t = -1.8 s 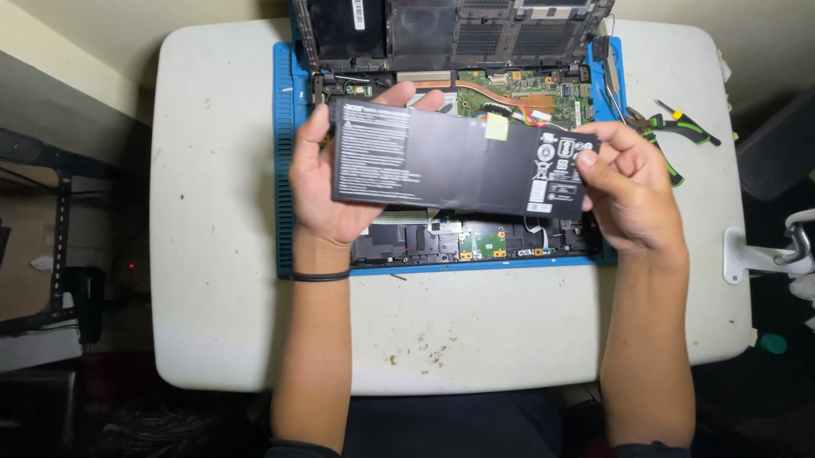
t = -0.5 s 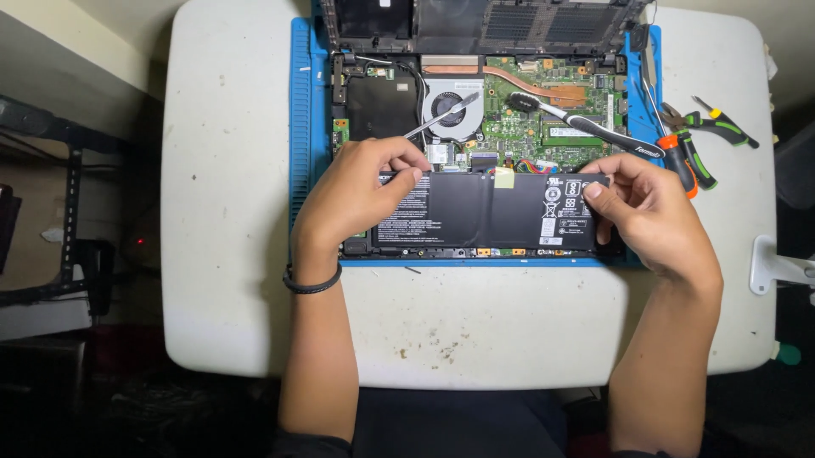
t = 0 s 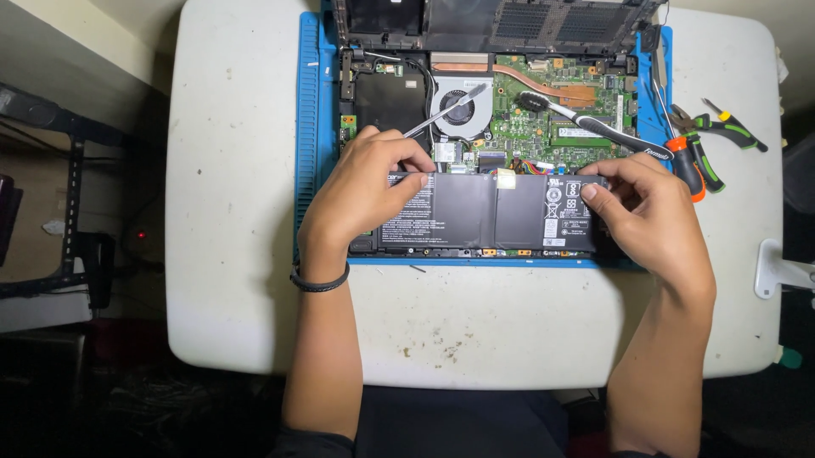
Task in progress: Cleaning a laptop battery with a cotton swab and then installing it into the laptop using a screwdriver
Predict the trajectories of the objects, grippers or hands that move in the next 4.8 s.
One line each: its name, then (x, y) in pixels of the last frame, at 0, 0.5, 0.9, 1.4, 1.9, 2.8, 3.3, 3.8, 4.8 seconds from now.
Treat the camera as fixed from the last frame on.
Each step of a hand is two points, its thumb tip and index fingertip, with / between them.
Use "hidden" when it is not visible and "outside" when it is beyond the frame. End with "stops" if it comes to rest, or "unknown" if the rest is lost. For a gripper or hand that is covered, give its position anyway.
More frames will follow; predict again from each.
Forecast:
left hand: (421, 177)/(429, 176) (427, 186)/(424, 178) (424, 183)/(420, 165) (424, 185)/(419, 175) (425, 187)/(424, 175) (510, 172)/(507, 167) (514, 178)/(516, 156) (515, 181)/(515, 176) (529, 179)/(524, 172)
right hand: (589, 189)/(581, 175) (571, 199)/(575, 178) (630, 188)/(627, 174) (613, 206)/(610, 214) (596, 195)/(600, 175) (525, 168)/(529, 166) (535, 174)/(527, 169) (557, 171)/(558, 167) (548, 182)/(543, 176)

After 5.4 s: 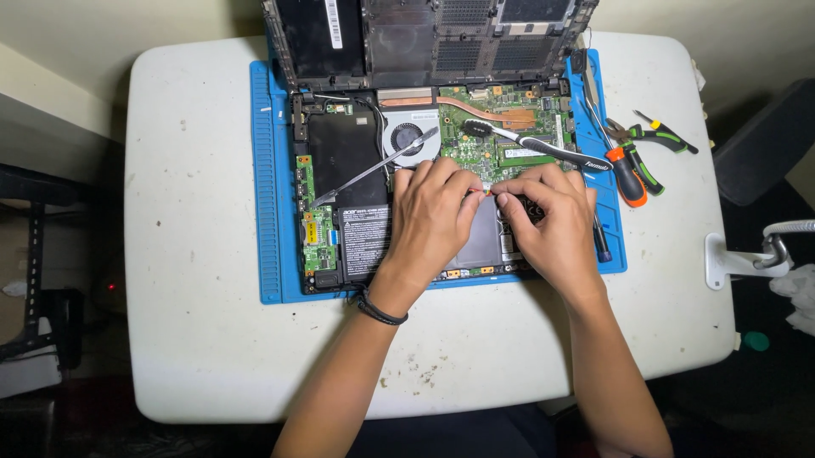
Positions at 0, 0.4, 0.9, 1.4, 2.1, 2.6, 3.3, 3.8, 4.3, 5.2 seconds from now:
left hand: (480, 195)/(475, 194) (478, 198)/(476, 192) (474, 200)/(472, 198) (473, 199)/(471, 189) (474, 201)/(472, 198) (476, 198)/(474, 196) (477, 197)/(477, 195) (475, 195)/(476, 192) (474, 194)/(472, 195) (464, 202)/(465, 186)
right hand: (501, 197)/(493, 191) (494, 199)/(490, 194) (493, 196)/(486, 189) (494, 197)/(483, 193) (496, 197)/(495, 193) (500, 199)/(496, 193) (504, 197)/(495, 192) (500, 188)/(502, 185) (494, 184)/(512, 186) (488, 175)/(507, 186)

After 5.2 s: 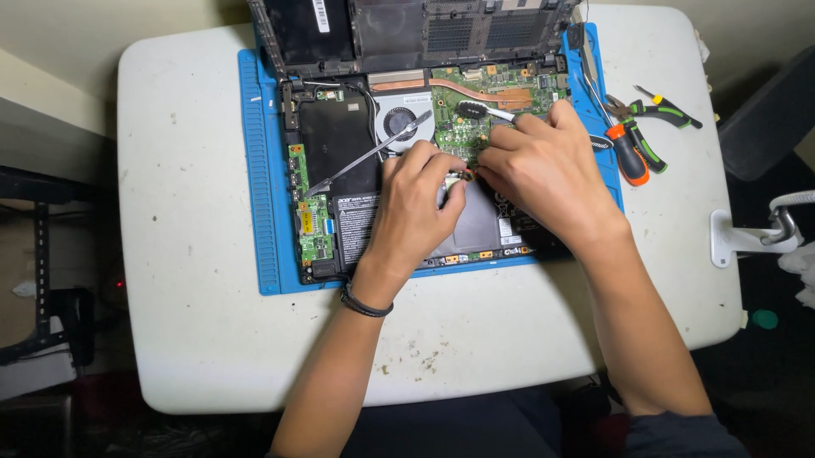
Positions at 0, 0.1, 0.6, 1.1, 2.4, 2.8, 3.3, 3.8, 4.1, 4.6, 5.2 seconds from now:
black and white toothbrush: (509, 117) (509, 117) (509, 117) (522, 122) (594, 138) (577, 119) stops
black precision screwdriver with blue cap: hidden hidden hidden hidden hidden (607, 149) (465, 152) (482, 147) (486, 153) stops
left hand: (461, 186)/(462, 169) (448, 176)/(456, 164) (397, 169)/(410, 165) (427, 203)/(421, 200) (390, 150)/(386, 146) (413, 146)/(408, 127) (411, 143)/(421, 131) (417, 150)/(412, 122) (420, 148)/(417, 130) (421, 149)/(416, 137) (417, 153)/(422, 139)
right hand: (486, 158)/(505, 168) (486, 156)/(504, 168) (484, 148)/(495, 164) (543, 129)/(550, 112) (592, 177)/(599, 177) (623, 154)/(629, 157) (496, 164)/(504, 153) (541, 151)/(553, 145) (541, 166)/(563, 166) (544, 162)/(567, 162) (547, 163)/(577, 170)

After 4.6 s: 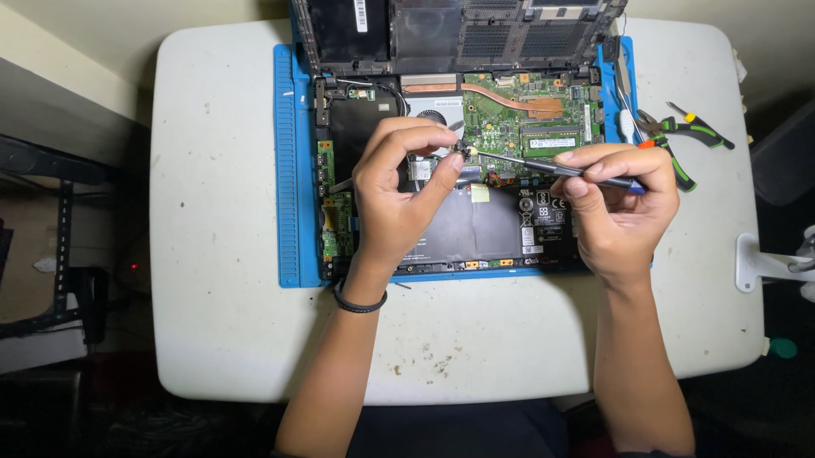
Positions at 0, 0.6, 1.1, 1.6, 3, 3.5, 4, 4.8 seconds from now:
left hand: (456, 155)/(452, 142) (451, 158)/(458, 145) (452, 156)/(457, 144) (453, 154)/(458, 148) (464, 154)/(464, 157) (453, 158)/(461, 160) (462, 153)/(469, 152) (463, 156)/(464, 160)
right hand: (577, 175)/(601, 177) (580, 176)/(611, 185) (581, 183)/(602, 197) (581, 183)/(602, 198) (577, 180)/(596, 192) (582, 181)/(608, 187) (580, 181)/(608, 185) (576, 181)/(602, 187)

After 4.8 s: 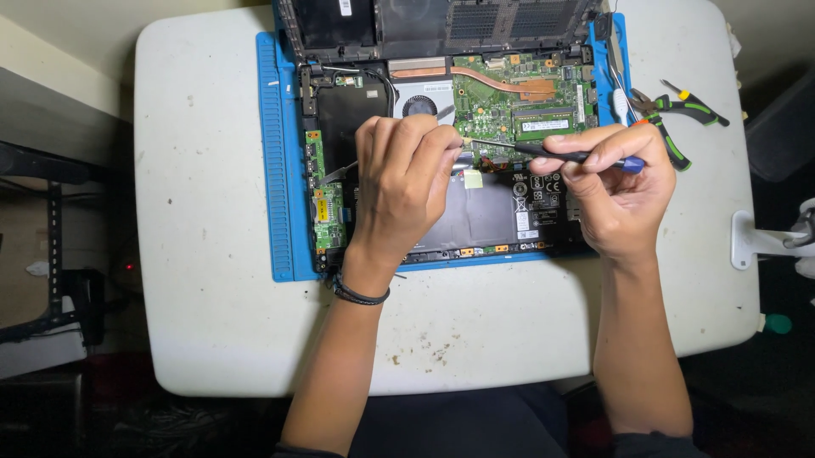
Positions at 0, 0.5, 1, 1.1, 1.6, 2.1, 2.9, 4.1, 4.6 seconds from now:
black precision screwdriver with blue cap: (525, 148) (525, 152) (527, 149) (527, 150) (529, 147) (523, 151) (585, 147) (589, 143) (594, 142)
left hand: (453, 141)/(453, 146) (449, 157)/(453, 156) (452, 156)/(453, 157) (451, 157)/(452, 158) (450, 158)/(453, 148) (445, 161)/(450, 161) (433, 139)/(435, 135) (443, 141)/(439, 136) (446, 140)/(449, 138)
right hand: (569, 163)/(595, 168) (570, 162)/(596, 162) (572, 157)/(600, 153) (573, 156)/(600, 152) (576, 153)/(603, 150) (568, 158)/(594, 155) (651, 143)/(665, 137) (648, 154)/(679, 147) (654, 150)/(685, 143)

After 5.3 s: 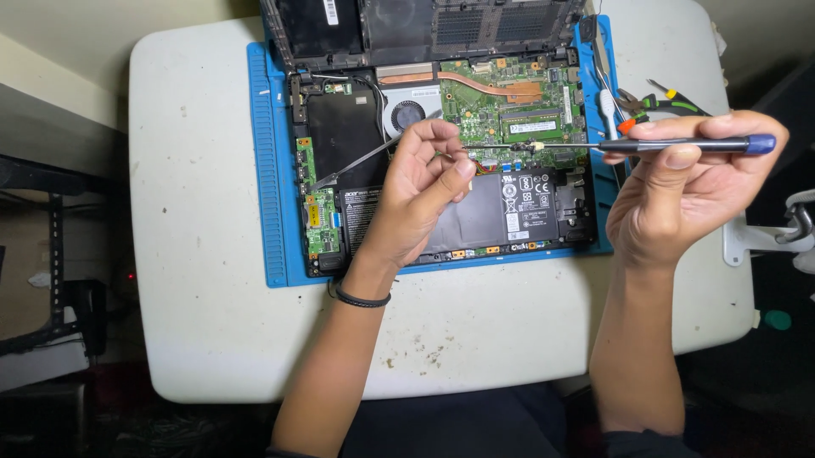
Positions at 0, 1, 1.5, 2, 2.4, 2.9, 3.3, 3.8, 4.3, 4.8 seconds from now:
black precision screwdriver with blue cap: (611, 146) (685, 151) (669, 148) (652, 133) (639, 132) (640, 133) (637, 125) (645, 130) (646, 129) (636, 121)
left hand: (467, 165)/(455, 138) (514, 215)/(518, 180) stops
right hand: (682, 143)/(715, 127) (721, 145)/(806, 110) (696, 141)/(770, 105) (680, 124)/(747, 77) (664, 109)/(721, 74) (671, 105)/(716, 73) (688, 108)/(710, 59) (681, 86)/(734, 65) (674, 85)/(723, 66) (683, 98)/(714, 45)

